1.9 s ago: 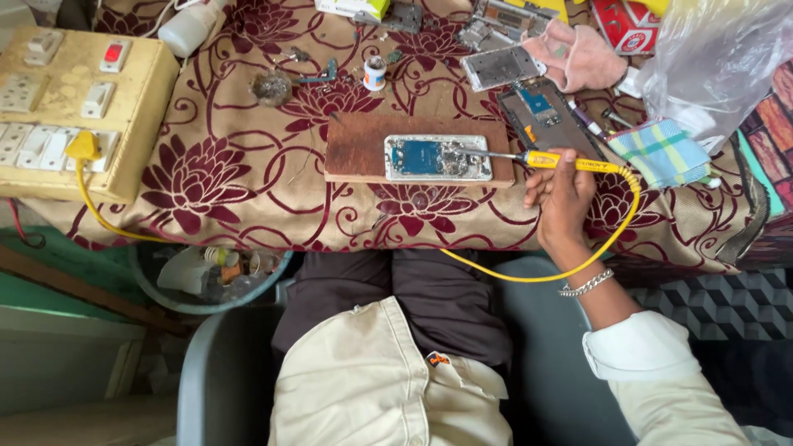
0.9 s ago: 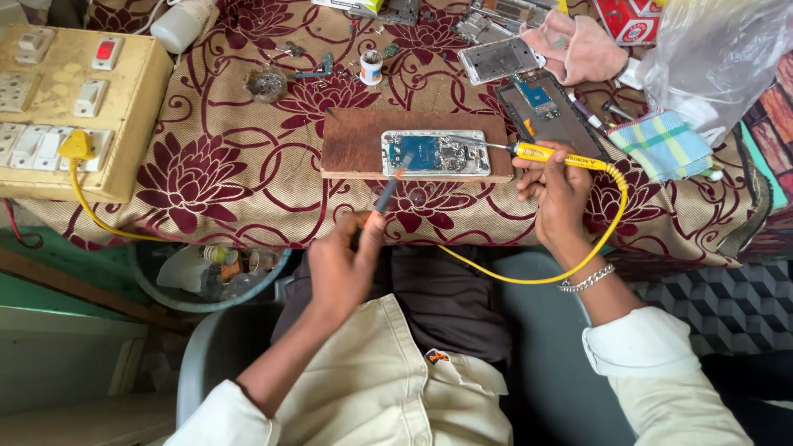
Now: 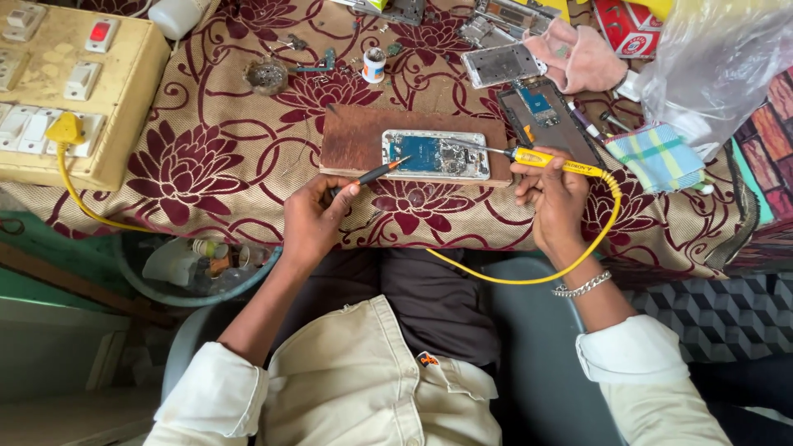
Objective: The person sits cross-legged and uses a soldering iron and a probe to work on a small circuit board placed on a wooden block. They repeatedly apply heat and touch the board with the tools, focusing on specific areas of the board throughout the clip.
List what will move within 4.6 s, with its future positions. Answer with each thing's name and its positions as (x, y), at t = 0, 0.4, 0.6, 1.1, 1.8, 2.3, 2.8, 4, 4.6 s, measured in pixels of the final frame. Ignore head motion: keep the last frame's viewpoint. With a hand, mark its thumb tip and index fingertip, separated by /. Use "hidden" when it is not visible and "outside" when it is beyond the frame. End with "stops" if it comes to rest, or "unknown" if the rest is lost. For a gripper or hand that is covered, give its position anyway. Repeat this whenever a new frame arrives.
right hand: (559, 147)/(533, 141) (552, 148)/(530, 142) (552, 150)/(530, 142) (570, 145)/(537, 143) (569, 145)/(538, 147) (565, 143)/(536, 148) (564, 144)/(536, 150) (567, 142)/(541, 169) (569, 142)/(542, 169)

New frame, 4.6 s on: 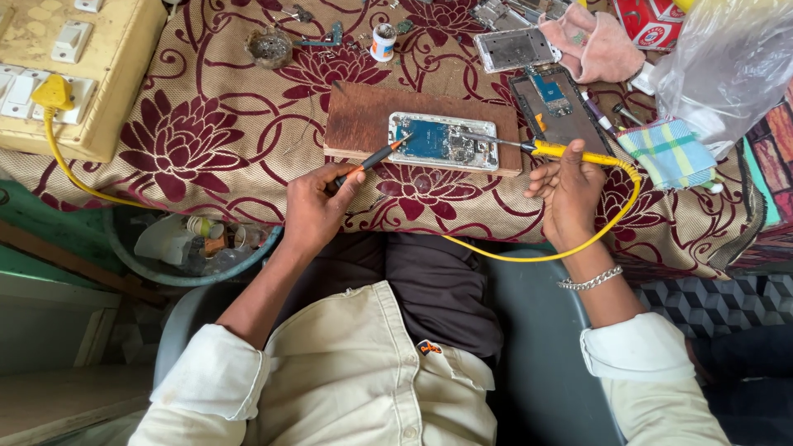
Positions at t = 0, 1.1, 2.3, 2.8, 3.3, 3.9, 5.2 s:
yellow soldering iron: (551, 150) (566, 152) stops
right hand: (579, 134)/(549, 161) (606, 135)/(565, 156) (609, 134)/(571, 156) (614, 136)/(575, 154) stops

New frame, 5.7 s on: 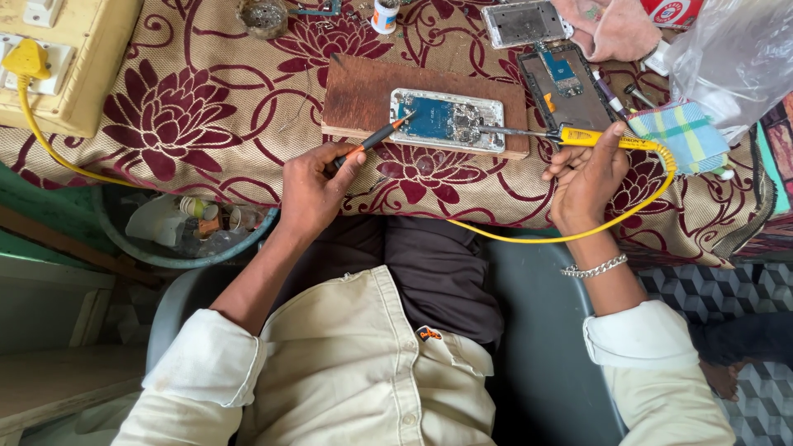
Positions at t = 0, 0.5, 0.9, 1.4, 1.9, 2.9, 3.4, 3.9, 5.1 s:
yellow soldering iron: (577, 136) (579, 136) (576, 137) (576, 138) (576, 136) (569, 131) (568, 133) (564, 130) (553, 129)
right hand: (627, 119)/(583, 139) (630, 118)/(586, 139) (628, 117)/(579, 142) (625, 118)/(579, 140) (628, 119)/(581, 139) (614, 120)/(564, 128) (600, 119)/(565, 134) (594, 120)/(567, 121) (584, 125)/(558, 117)

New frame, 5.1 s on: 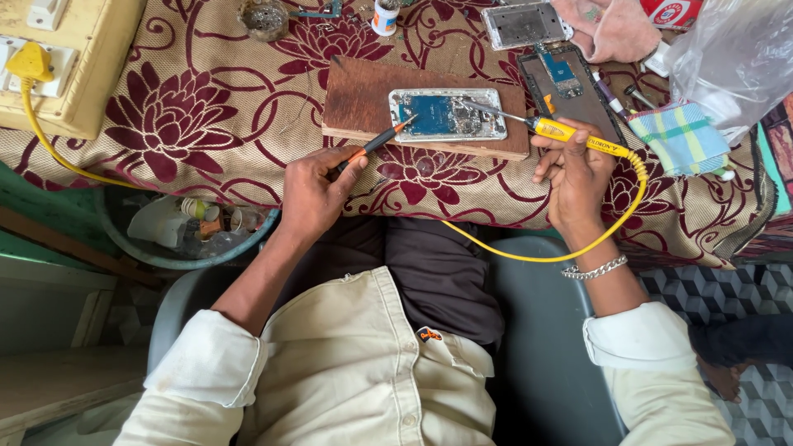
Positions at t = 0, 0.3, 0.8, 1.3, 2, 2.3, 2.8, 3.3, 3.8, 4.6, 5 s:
yellow soldering iron: (554, 130) (552, 130) (553, 131) (554, 132) (568, 129) (562, 132) (568, 132) (570, 133) (569, 134) (575, 135) (575, 134)
right hand: (584, 125)/(558, 118) (582, 126)/(554, 119) (583, 123)/(554, 123) (581, 121)/(555, 131) (607, 118)/(564, 128) (600, 119)/(559, 129) (607, 120)/(570, 124) (604, 118)/(573, 133) (600, 118)/(573, 129) (615, 116)/(577, 135) (616, 118)/(576, 134)

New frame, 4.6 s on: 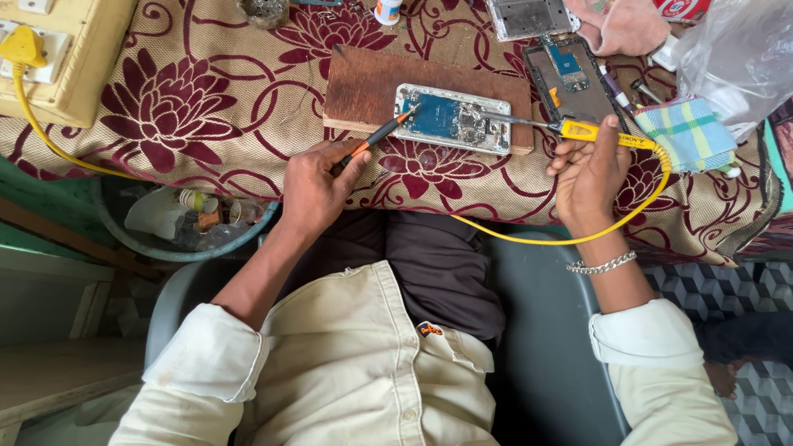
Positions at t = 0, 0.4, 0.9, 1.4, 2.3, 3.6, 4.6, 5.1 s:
right hand: (621, 110)/(581, 130) (621, 113)/(580, 129) (615, 117)/(577, 117) (636, 117)/(582, 113) (649, 120)/(592, 122) stops

